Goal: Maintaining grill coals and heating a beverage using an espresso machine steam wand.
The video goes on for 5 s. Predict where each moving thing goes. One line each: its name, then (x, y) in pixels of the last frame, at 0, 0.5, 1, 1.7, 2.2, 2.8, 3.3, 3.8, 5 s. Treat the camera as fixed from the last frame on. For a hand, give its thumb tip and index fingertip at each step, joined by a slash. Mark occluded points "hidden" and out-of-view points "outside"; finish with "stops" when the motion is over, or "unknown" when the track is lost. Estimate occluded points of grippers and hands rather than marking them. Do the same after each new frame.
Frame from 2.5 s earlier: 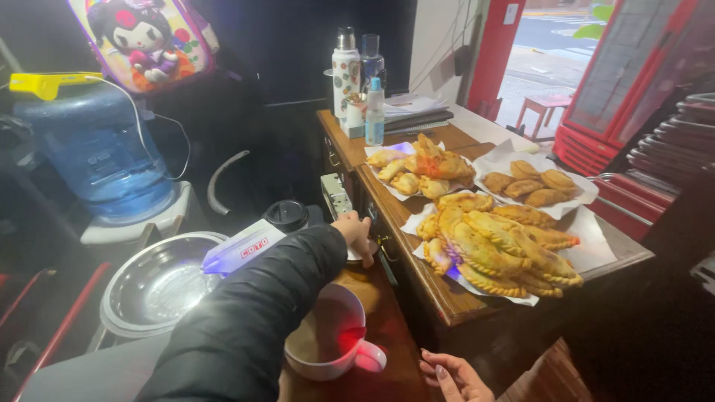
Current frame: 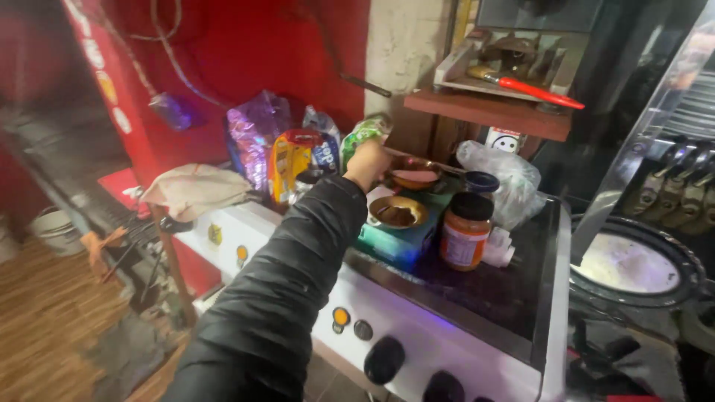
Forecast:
large white mug: hidden hidden hidden hidden hidden hidden hidden outside (492, 377)
left hand: (387, 159)/(382, 162) outside unknown

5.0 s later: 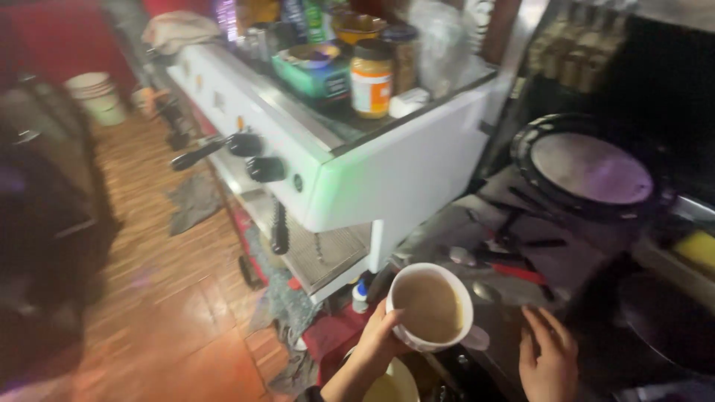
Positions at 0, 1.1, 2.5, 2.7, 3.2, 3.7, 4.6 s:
large white mug: (429, 308) (357, 331) (269, 279) (270, 274) (268, 277) (270, 270) (274, 264)
metal steam wand: (318, 248) (318, 227) (235, 237) stops
black steam knob: (264, 169) (264, 169) (292, 161) (287, 156) (284, 167) (286, 163) (274, 162)
left hand: (399, 309)/(406, 290) (339, 246)/(326, 222) (317, 144)/(304, 175) (315, 158)/(306, 153) (318, 163)/(298, 155) (321, 162)/(297, 160) (248, 250)/(239, 203)
right hand: (518, 326)/(523, 305) (397, 334)/(390, 313) (320, 279)/(316, 265) (321, 276)/(317, 262) (319, 276)/(315, 260) (321, 272)/(317, 256) (333, 261)/(324, 260)

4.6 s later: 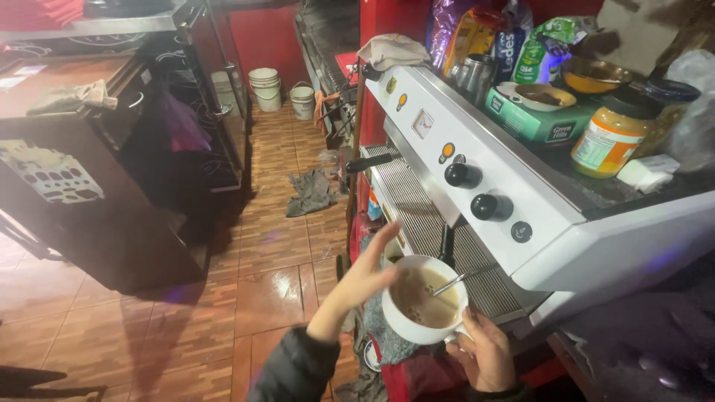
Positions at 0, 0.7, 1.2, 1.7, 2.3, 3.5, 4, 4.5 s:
left hand: (404, 277)/(397, 223) (406, 331)/(392, 258) (407, 330)/(391, 257) (407, 333)/(394, 260) (411, 334)/(399, 263) (409, 336)/(393, 260) stops

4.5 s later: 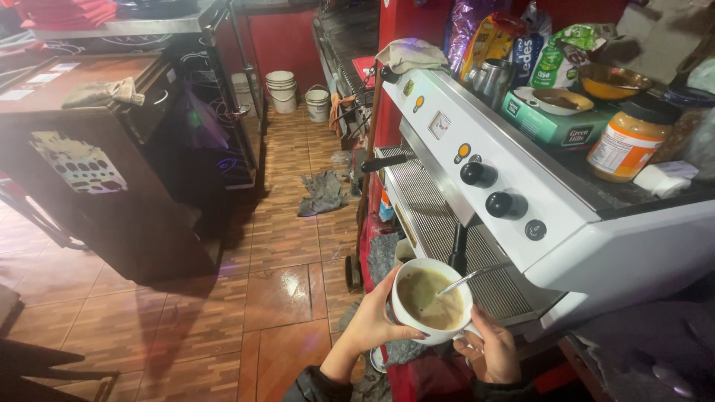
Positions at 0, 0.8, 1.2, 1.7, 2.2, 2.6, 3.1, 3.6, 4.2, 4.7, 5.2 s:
right hand: (476, 309)/(464, 302) (477, 310)/(466, 302) (478, 311)/(466, 304) (479, 312)/(468, 303) (480, 313)/(470, 305) (480, 313)/(469, 306) (482, 314)/(472, 307) (485, 315)/(473, 305) (489, 321)/(477, 311) (490, 322)/(478, 309) (480, 321)/(471, 310)

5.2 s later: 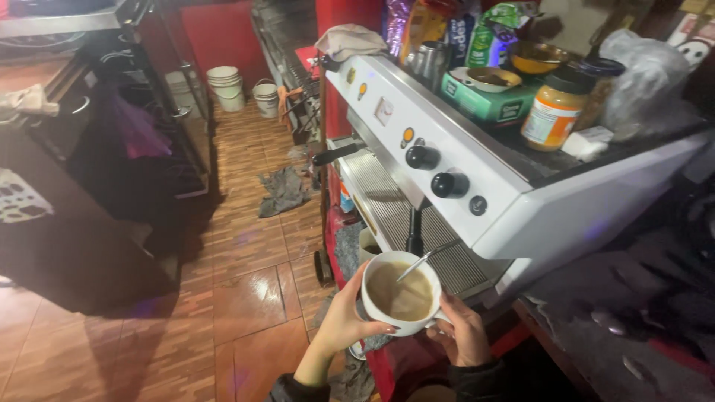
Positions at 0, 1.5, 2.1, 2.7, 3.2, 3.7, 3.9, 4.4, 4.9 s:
left hand: (395, 332)/(376, 260) (395, 329)/(373, 255) (395, 328)/(372, 253) (394, 328)/(370, 255) (391, 330)/(370, 255) (393, 331)/(371, 255) (394, 330)/(376, 255) (393, 329)/(379, 252) (435, 197)/(421, 200)

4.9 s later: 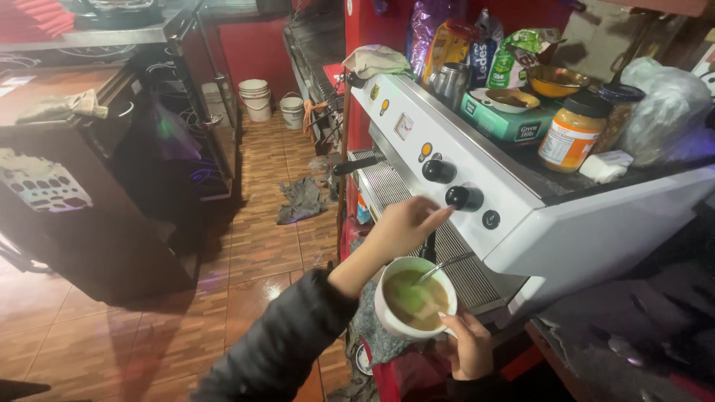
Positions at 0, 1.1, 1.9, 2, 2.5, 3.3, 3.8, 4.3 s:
large white mug: (416, 298) (407, 312) (398, 333) (395, 331) (383, 353) outside hidden hidden
black steam knob: (464, 198) (466, 198) (467, 194) (468, 188) (528, 213) hidden hidden hidden
left hand: (449, 213)/(435, 216) (478, 210)/(458, 177) (466, 202)/(460, 180) (472, 201)/(457, 179) (433, 290)/(432, 243) outside unknown
right hand: (446, 315)/(442, 300) (439, 326)/(434, 311) (429, 341)/(423, 319) (426, 344)/(421, 320) (414, 365)/(405, 341) outside outside unknown

